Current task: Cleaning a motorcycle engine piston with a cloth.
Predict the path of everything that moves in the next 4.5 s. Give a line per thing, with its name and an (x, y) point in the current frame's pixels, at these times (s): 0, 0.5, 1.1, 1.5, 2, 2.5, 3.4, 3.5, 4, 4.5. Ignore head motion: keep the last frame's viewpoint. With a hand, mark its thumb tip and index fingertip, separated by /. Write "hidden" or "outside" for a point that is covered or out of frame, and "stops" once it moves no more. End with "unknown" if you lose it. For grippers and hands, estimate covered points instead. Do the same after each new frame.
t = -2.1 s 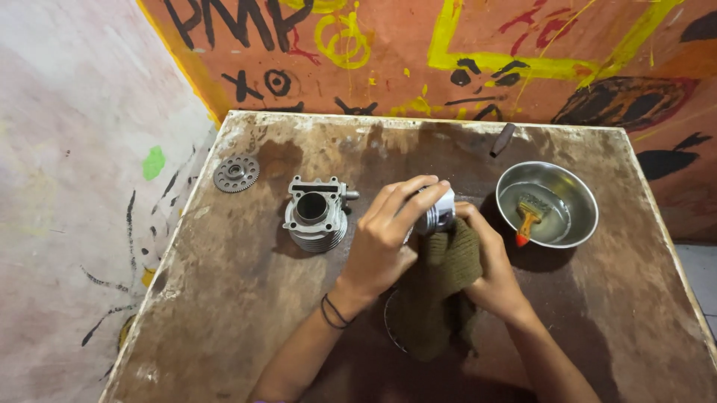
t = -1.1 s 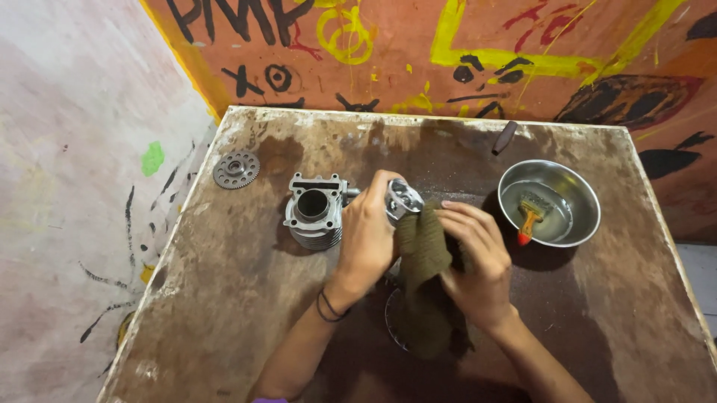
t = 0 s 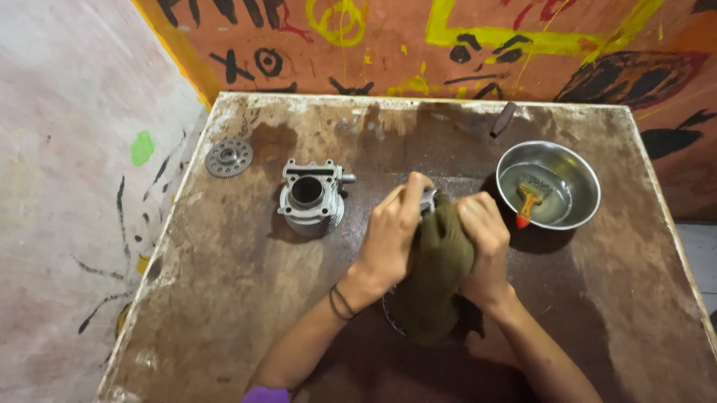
silver engine piston: (427, 203) (430, 226) (361, 286) (361, 283) (383, 261) (404, 230) (406, 223) (408, 226) (435, 260) (443, 245)
olive green cloth: (437, 269) (453, 272) (532, 350) (495, 320) (484, 247) (429, 269) (430, 274) (432, 270) (460, 280) (468, 278)
metal carburetor: (466, 232) (466, 232) (466, 232) (416, 270) (420, 226) (418, 212) stops
left hand: (419, 209)/(426, 190) (437, 243)/(426, 199) (367, 274)/(363, 272) (341, 249)/(377, 283) (358, 231)/(396, 255) (380, 201)/(418, 225) (383, 208)/(416, 206) (381, 211)/(418, 210) (426, 237)/(448, 229) (443, 258)/(465, 231)
right hand: (438, 229)/(447, 212) (458, 251)/(460, 209) (496, 382)/(517, 356) (443, 302)/(450, 274) (462, 200)/(463, 183) (436, 269)/(419, 246) (448, 272)/(437, 249) (452, 279)/(445, 245) (466, 272)/(462, 240) (484, 265)/(483, 254)

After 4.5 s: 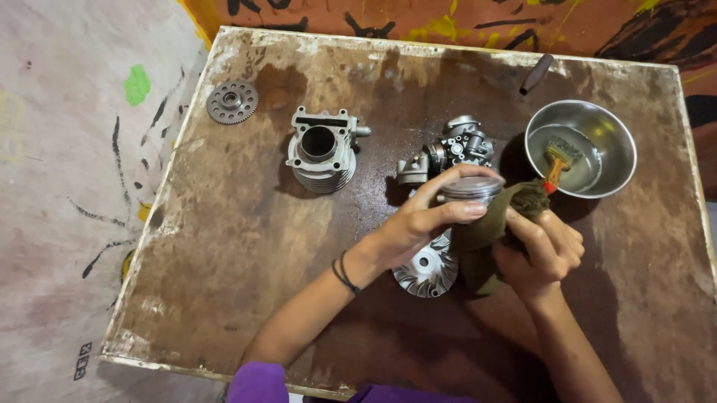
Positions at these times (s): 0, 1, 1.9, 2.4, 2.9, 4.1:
silver engine piston: (470, 196) (442, 210) (447, 212) (449, 209) (436, 206) (441, 216)
olive green cloth: (490, 233) (466, 237) (471, 240) (472, 245) (459, 247) (459, 251)
left hand: (472, 209)/(494, 182) (472, 230)/(468, 194) (470, 225)/(473, 193) (469, 233)/(471, 195) (460, 226)/(459, 190) (468, 246)/(465, 210)
right hand: (508, 220)/(510, 208) (487, 245)/(464, 209) (488, 240)/(474, 205) (494, 244)/(475, 216) (479, 264)/(453, 219) (483, 272)/(451, 232)

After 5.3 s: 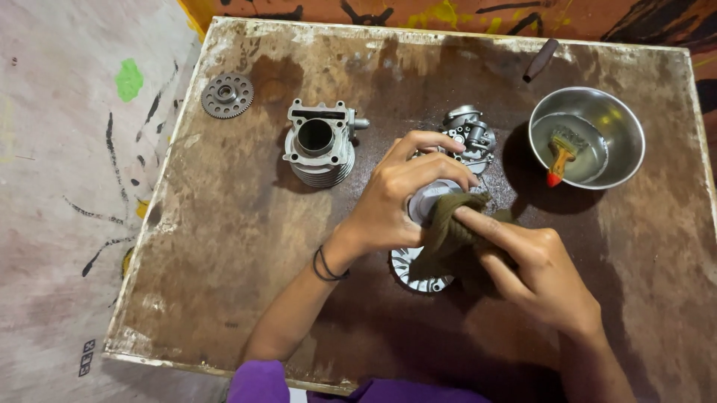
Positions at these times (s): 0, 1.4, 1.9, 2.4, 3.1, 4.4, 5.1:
silver engine piston: (434, 203) (434, 207) (432, 211) (433, 211) (452, 217) (436, 203) (442, 211)
olive green cloth: (455, 241) (459, 244) (457, 237) (460, 239) (468, 253) (480, 239) (481, 242)
left hand: (468, 225)/(465, 190) (459, 227)/(465, 187) (464, 226)/(471, 189) (465, 225)/(472, 191) (472, 242)/(476, 209) (453, 227)/(464, 192) (463, 241)/(470, 198)
right hand: (485, 255)/(462, 211) (496, 254)/(470, 216) (493, 252)/(471, 206) (492, 252)/(466, 207) (491, 268)/(458, 232) (508, 258)/(497, 203) (495, 256)/(475, 218)

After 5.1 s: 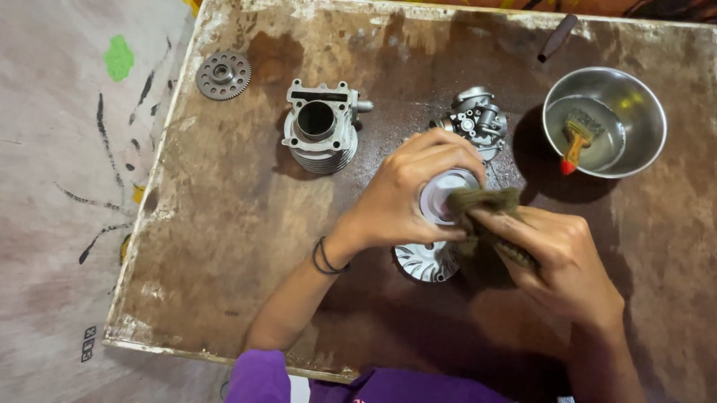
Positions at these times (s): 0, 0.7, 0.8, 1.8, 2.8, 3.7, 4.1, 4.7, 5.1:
silver engine piston: (448, 198) (446, 201) (446, 202) (452, 210) (454, 206) (458, 216) (461, 214) (460, 210) (443, 178)
olive green cloth: (487, 229) (505, 235) (502, 236) (501, 237) (506, 239) (494, 236) (492, 252) (491, 248) (491, 232)
left hand: (469, 230)/(478, 184) (457, 233)/(475, 190) (458, 232)/(476, 190) (465, 244)/(487, 189) (473, 241)/(484, 192) (478, 250)/(491, 192) (475, 255)/(494, 200) (474, 250)/(488, 195) (462, 225)/(478, 174)
right hand: (502, 244)/(482, 204) (509, 250)/(488, 213) (510, 249)/(491, 211) (500, 248)/(498, 200) (506, 257)/(496, 211) (506, 247)/(488, 204) (506, 262)/(482, 215) (512, 261)/(486, 220) (493, 247)/(487, 200)

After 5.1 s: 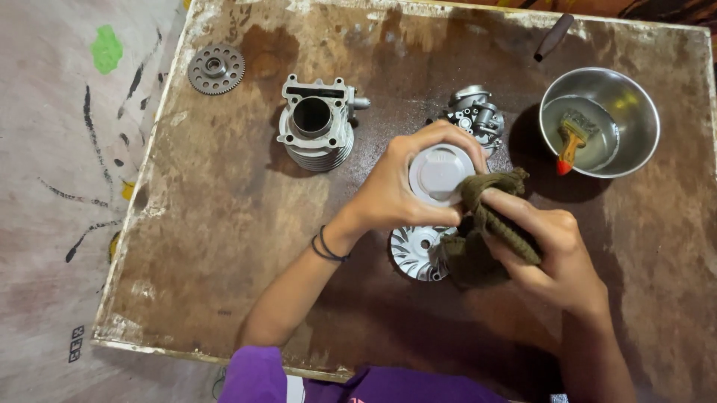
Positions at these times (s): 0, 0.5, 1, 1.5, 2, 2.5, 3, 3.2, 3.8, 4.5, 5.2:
silver engine piston: (441, 175) (434, 151) (453, 163) (436, 154) (468, 167) (502, 179) (480, 202) (471, 196) (460, 175) (459, 179) (460, 184)
olive green cloth: (488, 228) (471, 222) (471, 229) (458, 226) (486, 221) (529, 222) (505, 253) (485, 239) (478, 225) (476, 234) (478, 228)
left hand: (460, 222)/(477, 171) (411, 132)/(465, 147) (423, 130)/(482, 167) (402, 126)/(464, 164) (433, 147)/(485, 147) (506, 195)/(502, 155) (493, 243)/(491, 177) (472, 180)/(472, 187) (445, 155)/(451, 137) (436, 150)/(464, 159) (424, 147)/(472, 169)
right hand: (491, 244)/(485, 196) (458, 237)/(465, 180) (465, 239)/(462, 190) (451, 252)/(438, 205) (476, 205)/(492, 156) (532, 195)/(540, 194) (552, 239)/(500, 240) (457, 262)/(460, 227) (468, 221)/(471, 179) (467, 226)/(475, 193) (458, 252)/(459, 204)

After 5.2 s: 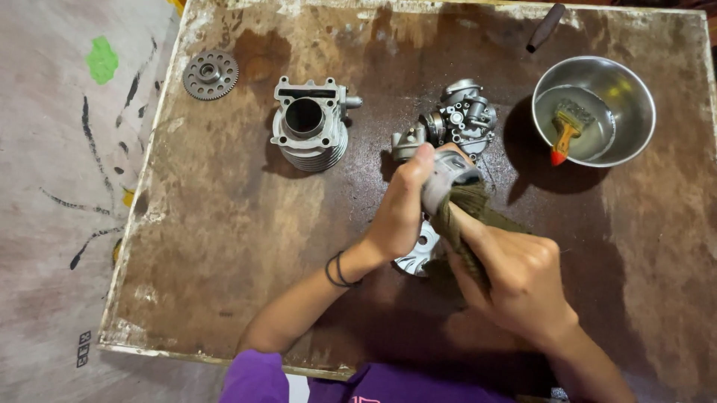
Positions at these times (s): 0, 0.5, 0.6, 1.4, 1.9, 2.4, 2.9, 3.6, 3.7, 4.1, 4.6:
silver engine piston: (449, 182) (449, 193) (440, 175) (451, 194) (435, 184) (447, 195) (447, 191) (443, 201) (435, 208) (419, 195) (412, 195)
olive green cloth: (468, 226) (459, 242) (456, 234) (465, 241) (461, 239) (483, 250) (463, 246) (470, 245) (471, 258) (467, 243) (456, 250)
left hand: (412, 146)/(462, 167) (445, 161)/(433, 186) (421, 160)/(434, 168) (440, 176)/(452, 149) (401, 147)/(430, 131) (435, 192)/(433, 162) (411, 156)/(459, 170) (426, 165)/(474, 209) (401, 170)/(461, 212) (372, 165)/(442, 182) (366, 166)/(436, 193)
right hand: (450, 251)/(448, 203) (469, 240)/(460, 200) (463, 249)/(452, 203) (468, 250)/(458, 211) (463, 256)/(451, 211) (469, 278)/(455, 210) (454, 261)/(456, 212) (468, 266)/(464, 222) (464, 282)/(461, 234) (444, 286)/(440, 250) (438, 289)/(432, 259)

